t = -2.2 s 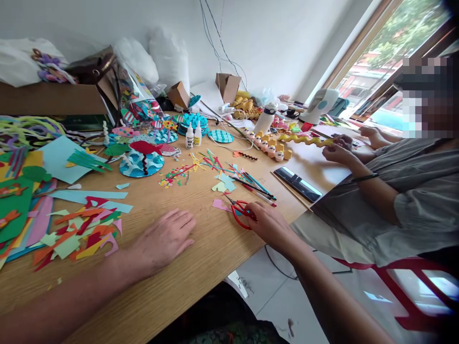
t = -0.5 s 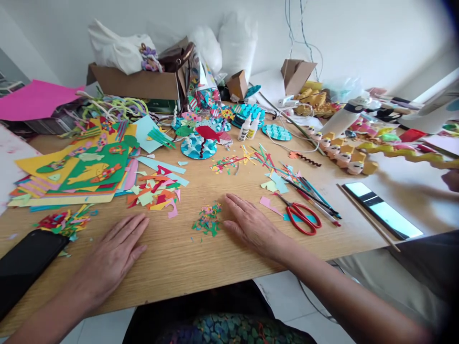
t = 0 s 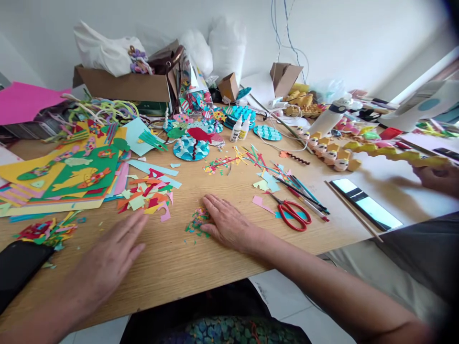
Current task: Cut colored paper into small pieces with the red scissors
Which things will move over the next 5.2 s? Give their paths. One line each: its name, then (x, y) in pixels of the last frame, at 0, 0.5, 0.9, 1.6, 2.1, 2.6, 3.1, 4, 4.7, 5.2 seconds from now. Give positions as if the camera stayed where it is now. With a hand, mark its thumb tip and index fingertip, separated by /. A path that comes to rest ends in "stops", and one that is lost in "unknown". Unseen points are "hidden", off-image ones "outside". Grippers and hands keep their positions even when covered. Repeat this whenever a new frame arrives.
left hand: (139, 244)/(149, 215) (175, 250)/(185, 221) (172, 244)/(179, 223) (181, 239)/(189, 237) (183, 236)/(192, 239) (183, 249)/(203, 252) (184, 234)/(191, 209) (184, 233)/(195, 215) (205, 226)/(206, 217) (200, 218)/(203, 226)
right hand: (199, 229)/(201, 202) (191, 233)/(190, 207) (208, 213)/(204, 199) (203, 248)/(206, 211) (203, 260)/(206, 217) (207, 264)/(209, 225) (218, 251)/(214, 218) (215, 224)/(212, 217) (221, 197)/(218, 200) (222, 200)/(218, 203)

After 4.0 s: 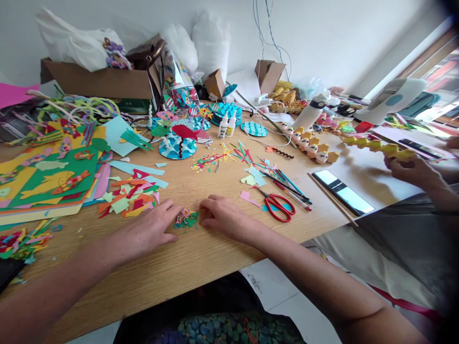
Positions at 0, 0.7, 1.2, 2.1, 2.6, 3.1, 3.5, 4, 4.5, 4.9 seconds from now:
bunch of small colored paper pieces: (186, 219) (190, 217) (192, 216) (8, 215) outside stops
left hand: (172, 232)/(183, 214) (193, 224)/(194, 215) (188, 217)/(192, 224) (26, 210)/(26, 209) unknown
right hand: (203, 221)/(201, 214) (208, 194)/(205, 197) (210, 197)/(206, 200) (209, 197)/(206, 201) (208, 197)/(206, 202) (207, 198)/(206, 203) (209, 198)/(206, 203) (209, 197)/(206, 203) (210, 199)/(205, 204) (198, 218)/(193, 205)

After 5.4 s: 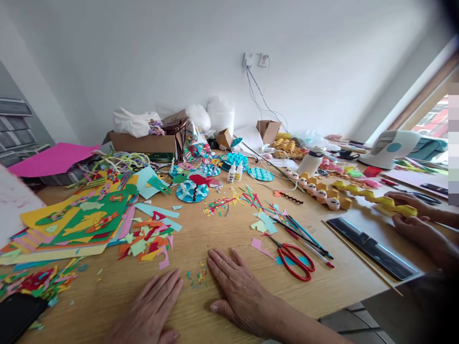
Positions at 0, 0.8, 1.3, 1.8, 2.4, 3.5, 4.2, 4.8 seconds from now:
pinch of tiny colored paper scraps: (197, 274) (198, 274) (195, 272) (194, 268) (198, 269) (200, 265) stops
left hand: (170, 326)/(184, 282) (177, 317)/(189, 284) (172, 282)/(183, 259) (158, 269)/(174, 259) (165, 271)/(181, 262) (180, 278)/(194, 267) (185, 273)/(200, 260) (196, 268)/(201, 268)
right hand: (210, 313)/(205, 262) (211, 319)/(206, 268) (192, 338)/(187, 282) outside/(179, 290) (208, 326)/(195, 281) (206, 291)/(202, 256) (203, 302)/(202, 262) (223, 261)/(219, 264)

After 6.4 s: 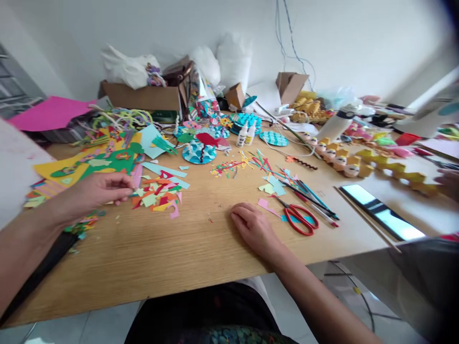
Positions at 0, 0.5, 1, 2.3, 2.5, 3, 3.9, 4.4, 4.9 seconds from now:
pinch of tiny colored paper scraps: (131, 189) (37, 209) (48, 221) hidden hidden hidden hidden hidden hidden
left hand: (134, 191)/(132, 194) (43, 215)/(36, 219) (42, 209)/(28, 215) (194, 214)/(201, 218) (195, 216)/(201, 219) (211, 223)/(206, 221) (215, 239)/(227, 232) (203, 225)/(211, 221) (211, 220)/(205, 220)
right hand: (233, 214)/(229, 220) (232, 214)/(227, 219) (232, 214)/(227, 219) (217, 224)/(208, 218) (215, 232)/(208, 219) (228, 216)/(220, 209) (245, 208)/(236, 209) (242, 209)/(234, 211) (240, 210)/(233, 214)

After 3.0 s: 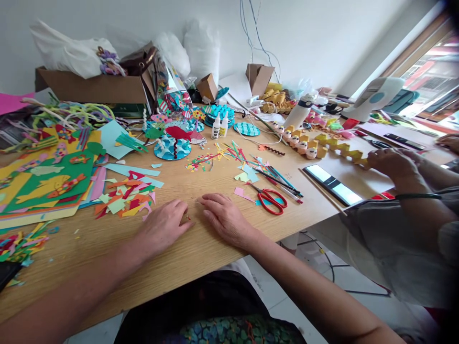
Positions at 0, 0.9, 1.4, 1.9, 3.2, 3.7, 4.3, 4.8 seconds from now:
left hand: (189, 219)/(184, 218) (194, 234)/(206, 226) (180, 223)/(188, 218) (188, 216)/(183, 218) (180, 208)/(178, 214) unknown
right hand: (204, 210)/(197, 204) (220, 200)/(212, 201) (218, 201)/(211, 204) (216, 203)/(210, 207) (216, 203)/(211, 208) stops

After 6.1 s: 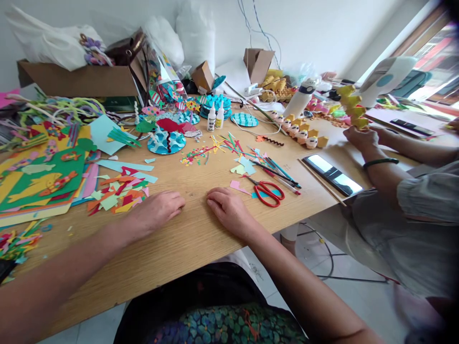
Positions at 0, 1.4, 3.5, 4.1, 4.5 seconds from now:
left hand: (179, 209)/(180, 213) (178, 209)/(178, 215) outside (95, 212)/(96, 217) (175, 208)/(176, 215)

